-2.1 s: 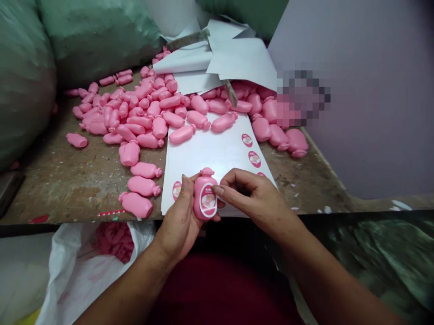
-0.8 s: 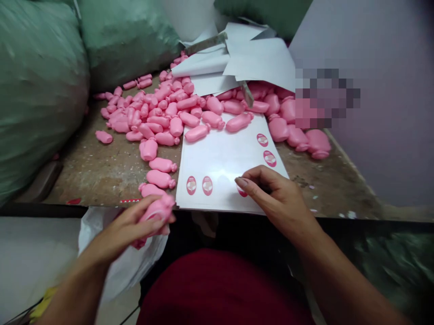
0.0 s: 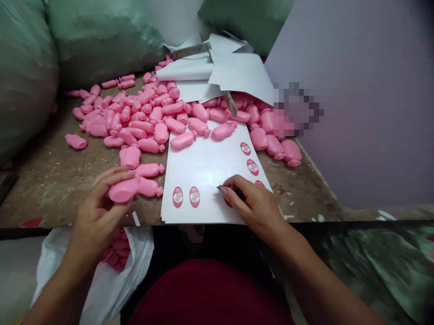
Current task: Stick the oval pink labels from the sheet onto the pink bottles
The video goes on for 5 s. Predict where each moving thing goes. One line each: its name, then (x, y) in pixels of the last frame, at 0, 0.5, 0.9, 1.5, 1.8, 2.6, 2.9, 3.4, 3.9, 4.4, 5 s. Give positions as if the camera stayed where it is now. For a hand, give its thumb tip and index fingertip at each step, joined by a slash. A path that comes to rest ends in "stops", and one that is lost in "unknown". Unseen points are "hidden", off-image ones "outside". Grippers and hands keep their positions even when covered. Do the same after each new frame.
pink plastic bottle: (125, 190) (179, 172) (177, 171) stops
small black blade tool: (228, 190) (211, 189) (209, 188) (210, 188) (210, 188) (213, 190) (213, 190) (211, 189) (211, 185) (212, 189) (215, 190)
left hand: (136, 195)/(134, 175) (192, 173)/(174, 153) (190, 170)/(178, 156) (189, 170)/(180, 162) stops
right hand: (223, 188)/(224, 192) (207, 188)/(206, 190) (205, 186)/(206, 191) (205, 185)/(206, 189) (203, 185)/(203, 188) (206, 189)/(205, 191) (206, 188)/(207, 191) (199, 190)/(202, 188) (207, 187)/(203, 183) (208, 187)/(206, 191) (200, 188)/(208, 194)

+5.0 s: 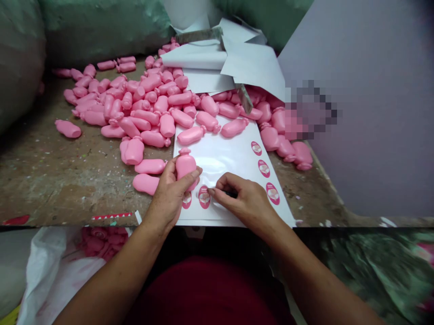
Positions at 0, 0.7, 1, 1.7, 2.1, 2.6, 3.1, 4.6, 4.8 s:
pink plastic bottle: (186, 171) (214, 205) (212, 206) (212, 205) (216, 213) (209, 218) hidden hidden hidden
pink plastic bottle: (145, 184) (145, 184) (145, 184) (145, 184) (145, 184) (145, 184) (145, 184) (178, 171) (176, 171)
oval pink label: (204, 197) (214, 213) (213, 213) (214, 209) (220, 222) (209, 222) hidden hidden hidden
small black blade tool: (227, 191) (247, 203) (247, 204) (241, 198) (245, 199) (242, 197) (226, 183) (209, 193) (207, 194)
left hand: (203, 169)/(189, 160) (192, 176)/(219, 183) (191, 175)/(218, 183) (232, 215)/(218, 184) (241, 250)/(222, 190) (218, 204)/(218, 194) (119, 222)/(128, 196) (189, 166)/(184, 163) (185, 166)/(181, 165)
right hand: (210, 189)/(218, 195) (223, 200)/(228, 209) (221, 200)/(227, 210) (229, 193)/(228, 196) (224, 204)/(231, 203) (220, 200)/(222, 201) (221, 185)/(215, 187) (202, 191)/(201, 193) (204, 191)/(203, 194)

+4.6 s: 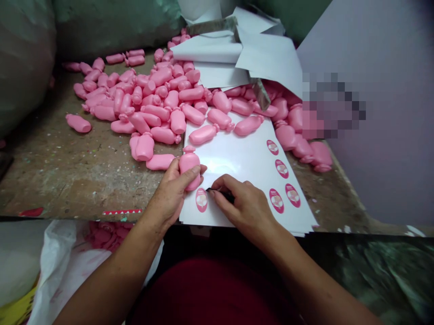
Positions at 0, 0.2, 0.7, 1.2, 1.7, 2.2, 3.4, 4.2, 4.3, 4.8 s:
pink plastic bottle: (191, 169) (189, 169) (189, 169) (189, 169) (216, 208) (219, 211) (217, 208) (216, 209) (219, 215) hidden
oval pink label: (201, 200) (201, 200) (201, 200) (211, 196) (219, 219) (219, 216) (220, 214) (217, 211) (220, 217) hidden
small black blade tool: (221, 192) (220, 194) (220, 194) (243, 195) (259, 211) (257, 209) (256, 206) (254, 195) (249, 200) (247, 185)
white label backing sheet: (239, 168) (239, 168) (239, 168) (249, 165) (248, 170) stops
left hand: (203, 165)/(197, 160) (199, 164)/(194, 163) (200, 165)/(195, 161) (200, 163)/(194, 161) (192, 176)/(223, 183) (202, 180)/(224, 186) (201, 176)/(224, 184) (239, 235)/(222, 187) (229, 204)/(226, 189) (117, 230)/(112, 201)
right hand: (214, 190)/(213, 192) (217, 191)/(215, 194) (212, 192)/(213, 192) (218, 192)/(232, 200) (224, 208)/(231, 216) (225, 204)/(230, 213) (223, 204)/(230, 213) (236, 195)/(238, 197) (223, 202)/(232, 193) (234, 187)/(235, 183)

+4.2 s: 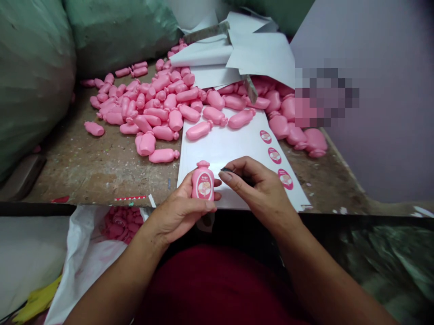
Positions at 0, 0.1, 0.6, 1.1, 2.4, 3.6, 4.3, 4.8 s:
pink plastic bottle: (163, 156) (163, 156) (163, 156) (162, 153) (223, 165) (222, 165) (231, 180) (231, 180)
oval pink label: hidden hidden hidden (246, 184) (246, 184) (262, 181) (235, 186) (235, 185)
small black blade tool: (236, 173) (232, 178) (233, 168) (258, 171) (262, 181) (289, 170) (269, 177) (269, 177)
left hand: (221, 203)/(211, 170) (211, 178)/(214, 171) (126, 208)/(123, 188) (163, 158)/(171, 146) (228, 161)/(227, 154) (233, 158)/(228, 156) (212, 154)/(239, 162) (212, 156)/(240, 163)
right hand: (220, 174)/(225, 177) (209, 180)/(219, 175) (221, 169)/(225, 168) (250, 171)/(248, 173) (256, 178)/(254, 181) (268, 168)/(278, 181) (241, 174)/(248, 185) (242, 173)/(249, 185)

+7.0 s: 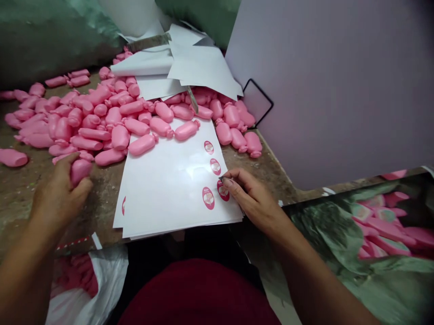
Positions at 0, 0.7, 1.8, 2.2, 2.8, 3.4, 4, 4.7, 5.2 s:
pink plastic bottle: hidden (202, 212) (202, 213) (201, 213) (202, 214) (203, 213) (201, 212) (173, 184) (181, 218)
oval pink label: (208, 198) (208, 198) (208, 198) (208, 198) (208, 198) (208, 198) (208, 198) (226, 190) (187, 224)
small black blade tool: (229, 179) (225, 191) (225, 189) (226, 191) (227, 191) (229, 190) (226, 191) (252, 186) (219, 210)
right hand: (221, 181)/(220, 184) (218, 190)/(217, 192) (215, 188)/(215, 191) (219, 190)/(219, 192) (221, 190)/(219, 191) (219, 189)/(218, 191) (219, 190)/(218, 191) (231, 185)/(241, 195) (193, 211)/(200, 221)

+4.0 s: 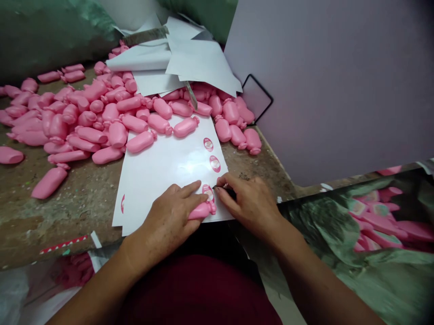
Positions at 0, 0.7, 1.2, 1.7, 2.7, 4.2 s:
pink plastic bottle: (201, 210) (172, 182) (184, 212) stops
oval pink label: (208, 193) (225, 188) (188, 221) (185, 219) (186, 218) (185, 213)
small black blade tool: (225, 189) (252, 183) (219, 207) (216, 208) (216, 206) (209, 206)
left hand: (197, 213)/(208, 197) (184, 171)/(180, 171) (159, 182)/(193, 185) (155, 183)/(188, 187) (160, 185)/(191, 186) (198, 248)/(191, 187)
right hand: (219, 187)/(217, 189) (231, 183)/(241, 193) (193, 210)/(200, 219) (190, 209)/(197, 219) (189, 208)/(196, 216) (185, 216)/(195, 199)

